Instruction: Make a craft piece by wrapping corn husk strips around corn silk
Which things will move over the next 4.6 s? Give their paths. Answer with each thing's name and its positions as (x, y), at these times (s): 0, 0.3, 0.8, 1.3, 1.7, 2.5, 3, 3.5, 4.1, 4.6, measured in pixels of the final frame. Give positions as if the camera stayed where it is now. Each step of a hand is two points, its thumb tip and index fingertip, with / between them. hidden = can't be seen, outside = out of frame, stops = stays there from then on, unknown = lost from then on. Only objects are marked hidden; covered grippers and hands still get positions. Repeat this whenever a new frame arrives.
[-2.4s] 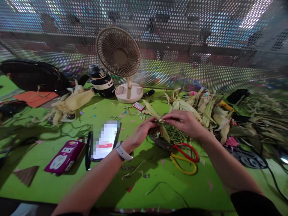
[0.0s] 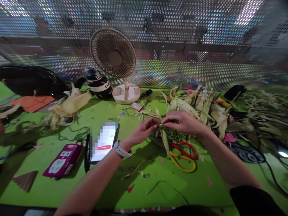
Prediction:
pale green corn husk strip: (161, 126) (161, 125) (160, 125) (161, 125) (158, 115) (156, 114) (157, 111) (158, 111) (153, 116) (152, 114)
left hand: (160, 126)/(160, 125) (159, 125)/(158, 125) (159, 124)/(158, 123) (161, 127)/(159, 124) (154, 117)/(152, 116) (154, 118)/(155, 116) (153, 119)/(153, 119) (155, 119)/(153, 123) (151, 114)/(152, 121) (153, 116)/(152, 122)
right hand: (164, 124)/(162, 126) (165, 123)/(163, 126) (163, 122)/(162, 123) (163, 123)/(158, 118) (165, 112)/(170, 116) (155, 118)/(156, 120) (158, 114)/(163, 118) (159, 113)/(164, 118) (155, 118)/(160, 122) (158, 115)/(157, 119)

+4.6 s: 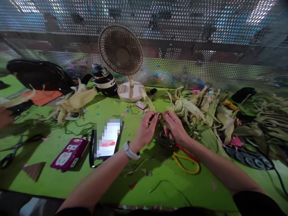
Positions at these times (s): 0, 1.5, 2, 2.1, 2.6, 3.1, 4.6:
pale green corn husk strip: (158, 113) (160, 118) (160, 116) (160, 115) (162, 116) stops
left hand: (158, 115)/(157, 121) (164, 131)/(163, 127) (159, 119)/(162, 121) (159, 117)/(159, 122) (163, 119)/(163, 120) (167, 122)/(165, 123) (165, 121)/(165, 123)

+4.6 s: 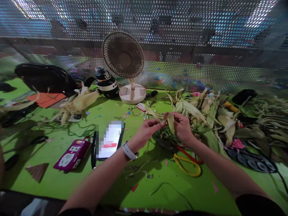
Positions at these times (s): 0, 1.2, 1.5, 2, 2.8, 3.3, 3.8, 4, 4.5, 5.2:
pale green corn husk strip: (164, 119) (162, 117) (162, 113) (158, 115) (158, 117) (161, 117) (166, 121) (167, 120) (167, 121) (164, 119)
left hand: (166, 123)/(166, 125) (162, 122)/(163, 115) (161, 119)/(161, 116) (160, 117)/(159, 118) (161, 119)/(159, 119) (164, 124)/(164, 117) (168, 128)/(171, 125) (170, 131)/(174, 129) (170, 135)/(174, 133) (166, 123)/(164, 128)
right hand: (166, 118)/(164, 118) (164, 121)/(167, 121) (177, 113)/(178, 107) (162, 126)/(164, 126) (162, 132)/(161, 135) (169, 119)/(166, 117) (169, 116)/(171, 120) (165, 120)/(167, 123) (165, 117)/(168, 121) (168, 119)/(173, 125)

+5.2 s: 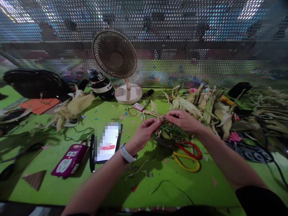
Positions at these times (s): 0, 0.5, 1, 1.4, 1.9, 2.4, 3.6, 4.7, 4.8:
left hand: (162, 121)/(161, 127) (162, 121)/(159, 126) (158, 120)/(157, 118) (162, 122)/(161, 120) (160, 123)/(161, 125) (161, 121)/(158, 119) (156, 117)/(157, 116) (164, 122)/(163, 123) (164, 122)/(162, 122)
right hand: (164, 117)/(169, 123) (164, 114)/(168, 119) (166, 120)/(163, 122) (166, 118)/(167, 123) (163, 122)/(164, 125) (162, 124)/(164, 128) (160, 122)/(161, 126) (160, 115)/(161, 117) (160, 117)/(162, 120)

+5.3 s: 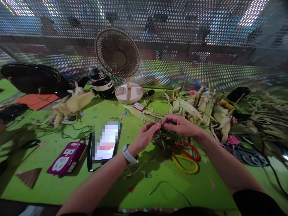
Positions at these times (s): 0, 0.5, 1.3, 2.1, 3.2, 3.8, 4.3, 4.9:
pale green corn husk strip: (155, 122) (154, 124) (155, 125) (156, 128) (151, 116) (151, 118) (151, 120) (150, 121)
left hand: (161, 123)/(160, 129) (160, 124)/(155, 132) (163, 130)/(164, 135) (166, 132)/(163, 138) (152, 116)/(153, 120) (156, 119)/(157, 119) (158, 119)/(157, 120) (159, 120)/(156, 125)
right hand: (162, 127)/(163, 128) (163, 127)/(166, 129) (162, 124)/(156, 120) (167, 111)/(163, 113) (164, 122)/(157, 118) (161, 122)/(159, 122) (161, 120)/(158, 121) (163, 120)/(163, 122)

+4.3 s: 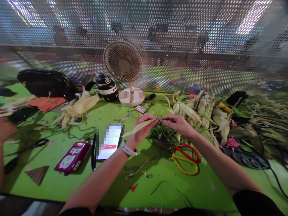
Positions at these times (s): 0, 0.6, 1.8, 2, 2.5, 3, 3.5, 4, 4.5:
left hand: (159, 120)/(158, 121) (160, 121)/(157, 126) (157, 120)/(161, 120) (159, 122)/(163, 117) (160, 122)/(163, 117) (159, 121)/(159, 122) (162, 126)/(161, 126) (162, 127)/(162, 128) (157, 118)/(157, 119)
right hand: (162, 122)/(159, 123) (163, 121)/(164, 123) (161, 125)/(160, 125) (160, 126)/(161, 127) (161, 124)/(164, 127) (164, 125)/(163, 126) (162, 119)/(162, 123) (162, 118)/(161, 121) (161, 122)/(166, 128)

